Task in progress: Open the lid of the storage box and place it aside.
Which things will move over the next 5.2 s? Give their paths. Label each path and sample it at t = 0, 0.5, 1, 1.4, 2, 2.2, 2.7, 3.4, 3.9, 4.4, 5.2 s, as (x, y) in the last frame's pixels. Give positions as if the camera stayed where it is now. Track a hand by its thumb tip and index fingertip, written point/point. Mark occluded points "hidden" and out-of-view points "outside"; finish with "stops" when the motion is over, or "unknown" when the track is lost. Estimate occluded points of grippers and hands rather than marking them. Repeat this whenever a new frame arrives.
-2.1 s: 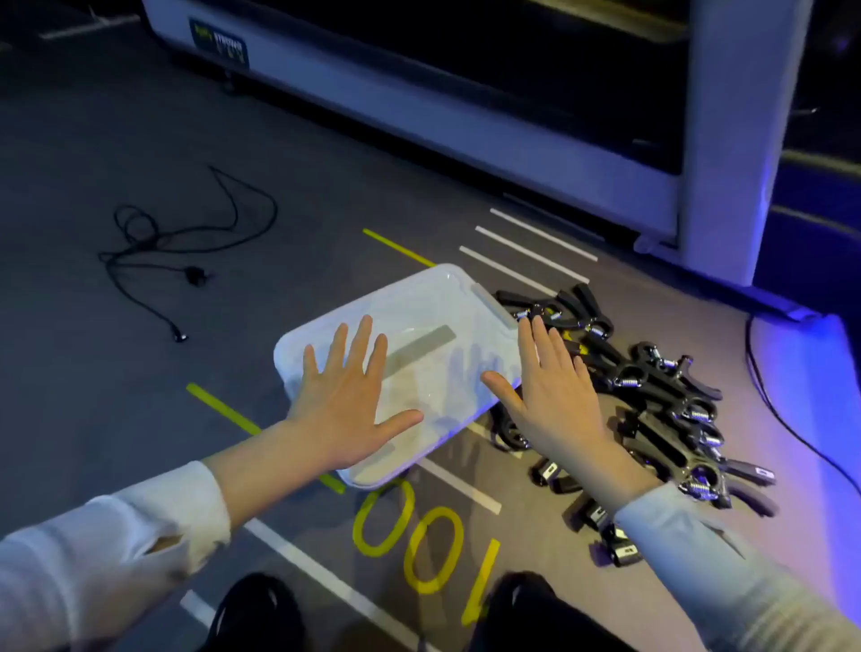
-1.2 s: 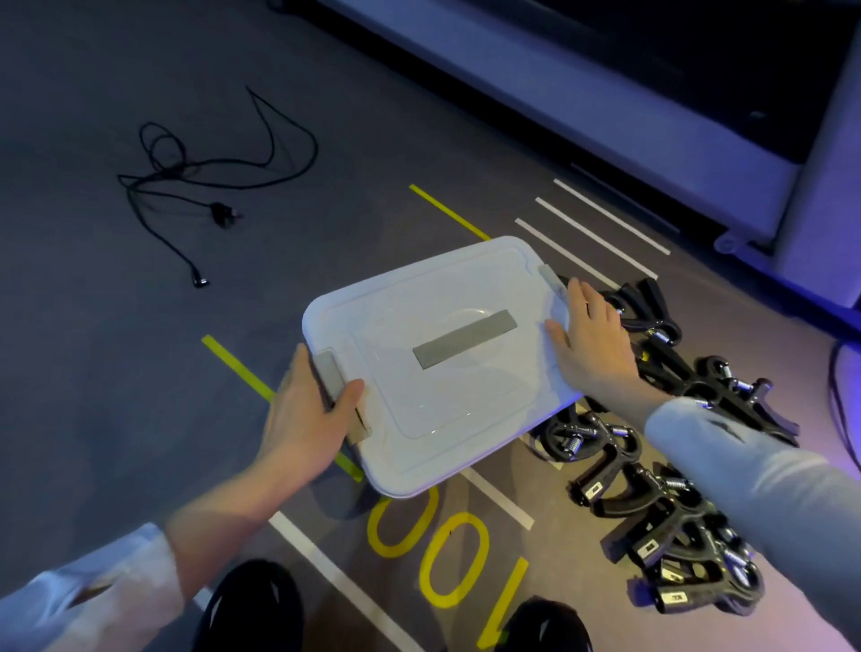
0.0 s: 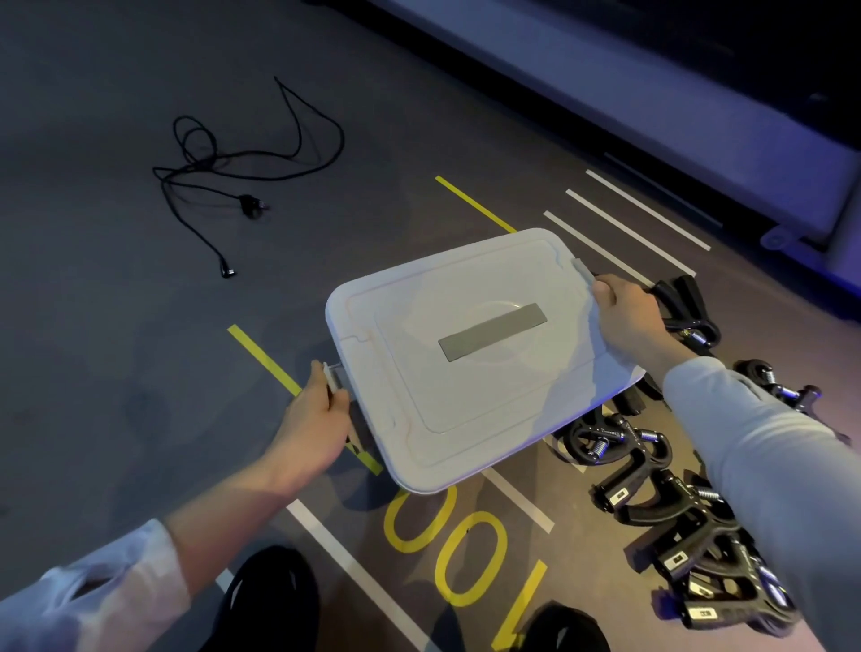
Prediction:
white plastic lid with grey handle: (484, 347) (484, 347) (479, 357) (481, 355) (556, 346) (668, 375) outside outside outside outside outside
left hand: (338, 384)/(328, 364) (344, 351)/(304, 305) (432, 408)/(382, 325) (429, 403)/(375, 312) (460, 314)/(443, 289) (559, 326)/(562, 303) (840, 470)/(844, 441) outside outside outside outside
right hand: (607, 280)/(597, 292) (530, 310)/(525, 277) (487, 346)/(475, 330) (489, 343)/(475, 324) (573, 334)/(574, 316) (678, 373)/(681, 352) outside outside outside outside outside

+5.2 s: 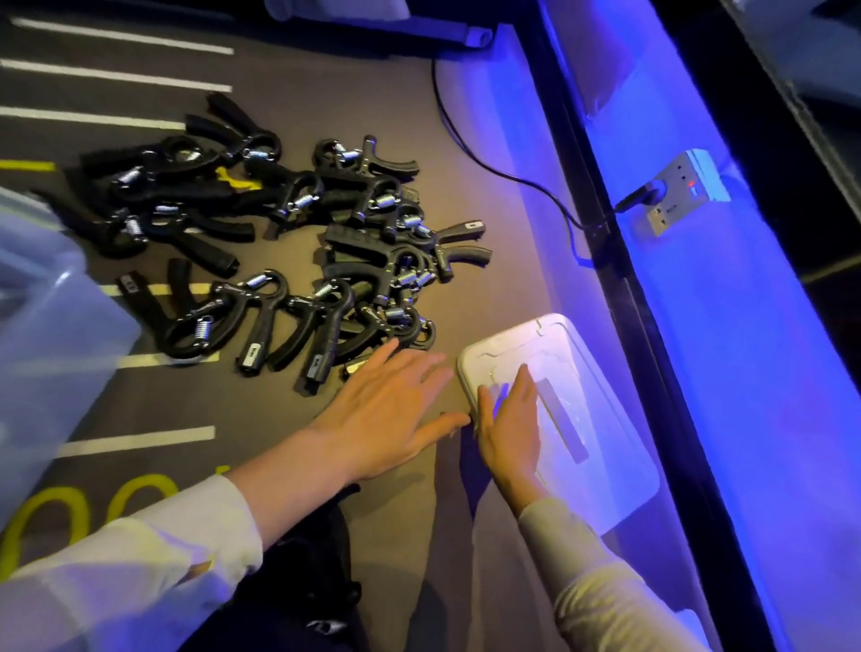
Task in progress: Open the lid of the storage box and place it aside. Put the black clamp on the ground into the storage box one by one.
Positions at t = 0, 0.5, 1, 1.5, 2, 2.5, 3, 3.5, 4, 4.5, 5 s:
black spring hand gripper: (318, 331) (318, 331) (318, 331) (318, 331) (318, 331) (318, 331) (322, 341) (183, 276) outside outside (8, 338)
left hand: (461, 411)/(443, 365) outside outside outside outside outside outside outside outside outside outside
right hand: (482, 379)/(520, 359) (26, 241)/(62, 181) outside outside (162, 301)/(202, 251) (298, 336)/(297, 293) (320, 316)/(314, 298) (188, 246)/(144, 209) outside outside outside

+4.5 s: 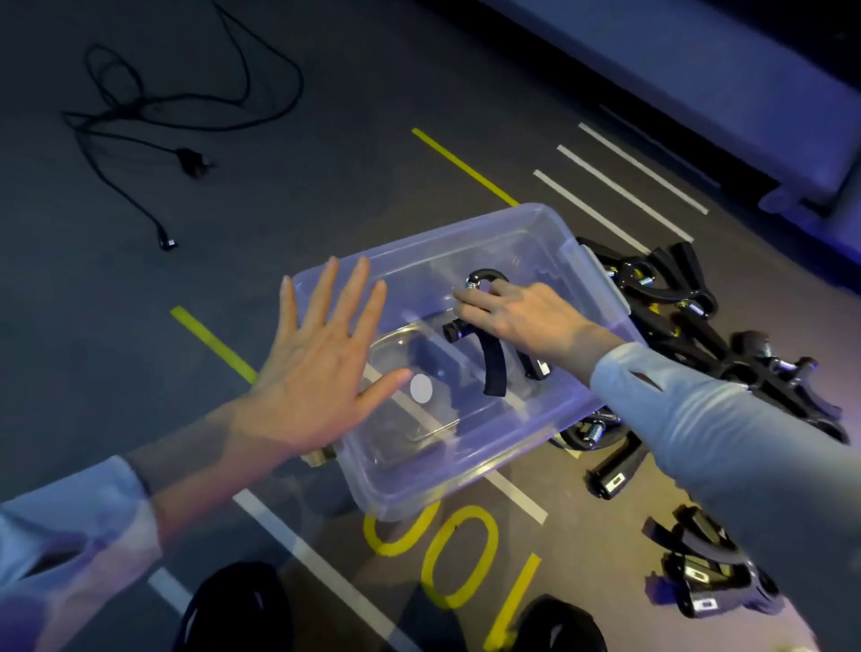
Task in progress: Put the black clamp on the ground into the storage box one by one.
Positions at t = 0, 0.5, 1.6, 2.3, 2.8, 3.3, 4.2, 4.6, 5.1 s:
black spring hand gripper: (494, 327) (498, 353) (505, 344) stops
black spring hand gripper: (620, 457) (620, 457) (620, 457) (633, 445) (644, 445) (768, 331) (435, 355) (432, 354) (429, 359)
left hand: (409, 362)/(371, 288) (419, 348)/(384, 273) (599, 465)/(573, 368) (614, 469)/(598, 369) (609, 468)/(596, 369) (520, 342)/(482, 242) (418, 331)/(387, 243) (422, 336)/(393, 246) (422, 337)/(394, 246)
right hand: (500, 308)/(464, 304) (487, 327)/(461, 308) (668, 434)/(697, 407) (597, 460)/(650, 459) (653, 470)/(670, 473) (751, 349)/(764, 346) (453, 358)/(482, 325) (460, 352)/(470, 333) (409, 423)/(411, 348)

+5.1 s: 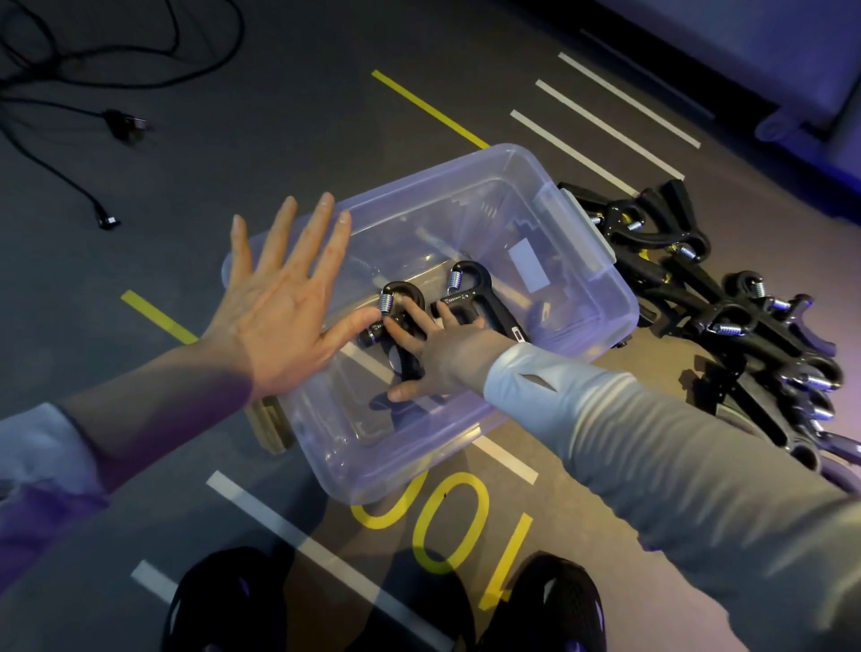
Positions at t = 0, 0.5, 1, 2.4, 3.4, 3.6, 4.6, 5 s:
black spring hand gripper: (404, 327) (407, 325) hidden (423, 331) stops
black spring hand gripper: (714, 498) (714, 498) (714, 498) (723, 515) (740, 339) (686, 260) (367, 324) (346, 331)
left hand: (382, 304)/(344, 203) (380, 305)/(345, 204) (603, 366)/(567, 251) (531, 393)/(599, 324) (585, 382)/(576, 278) (548, 333)/(530, 214) (322, 299)/(281, 211) (322, 305)/(286, 209)
right hand: (387, 394)/(385, 316) (404, 379)/(410, 312) (666, 219)/(640, 196) (703, 521)/(752, 524) (734, 368)/(807, 312) (677, 300)/(741, 220) (375, 319)/(390, 281) (348, 364)/(333, 303)

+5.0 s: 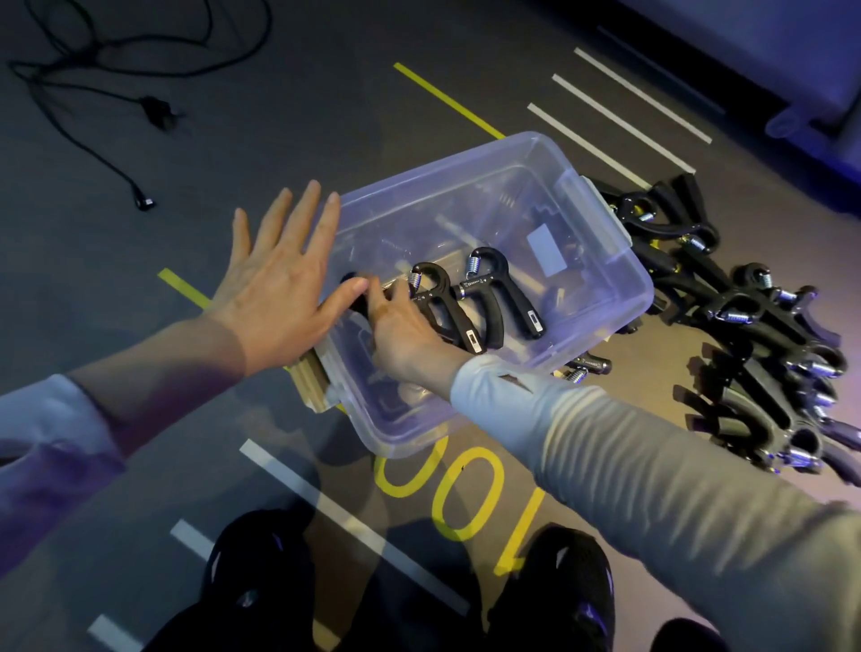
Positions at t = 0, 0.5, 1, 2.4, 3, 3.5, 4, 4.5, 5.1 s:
black spring hand gripper: (377, 307) (377, 323) (376, 324) (416, 343) stops
black spring hand gripper: (748, 507) (748, 507) (748, 507) (748, 507) (748, 507) (750, 501) (739, 502) (723, 496) (700, 259)
left hand: (364, 276)/(329, 187) (365, 278)/(331, 188) (369, 279)/(338, 188) (524, 280)/(479, 180) (772, 419)/(738, 298) (639, 384)/(663, 311) (637, 394)/(653, 325) (643, 385)/(666, 318) (651, 273)/(615, 187)
right hand: (376, 340)/(362, 282) (375, 377)/(365, 354) (375, 372)/(356, 353) (458, 258)/(496, 185) (775, 386)/(850, 359) (705, 478)/(736, 479) (710, 482)/(716, 468) (702, 483)/(708, 463) (666, 246)/(663, 221)

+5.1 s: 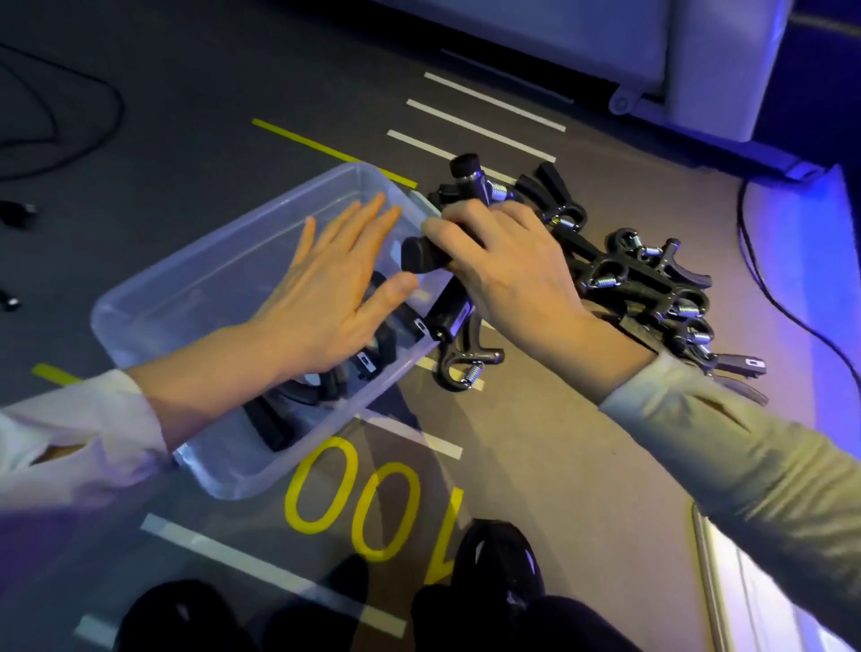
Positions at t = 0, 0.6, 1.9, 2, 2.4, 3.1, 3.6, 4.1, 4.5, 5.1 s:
black spring hand gripper: (455, 249) (347, 250) (353, 317) stops
black spring hand gripper: (651, 365) (651, 365) (651, 365) (651, 365) (651, 365) (651, 365) (660, 371) (657, 306) (359, 172) (264, 290)
left hand: (411, 271)/(393, 199) (264, 251)/(259, 213) (300, 302)/(275, 243) (301, 308)/(275, 248) (333, 311)/(310, 254) (456, 345)/(469, 279) (461, 348)/(475, 276) (418, 334)/(399, 262) (226, 202)/(223, 151) (239, 279)/(240, 285)
right hand: (453, 241)/(435, 220) (329, 324)/(365, 280) (339, 336)/(348, 310) (341, 337)/(353, 305) (328, 280)/(337, 223) (638, 391)/(665, 377) (663, 385)/(670, 371) (645, 321)/(647, 296) (393, 206)/(370, 163) (301, 274)/(291, 232)

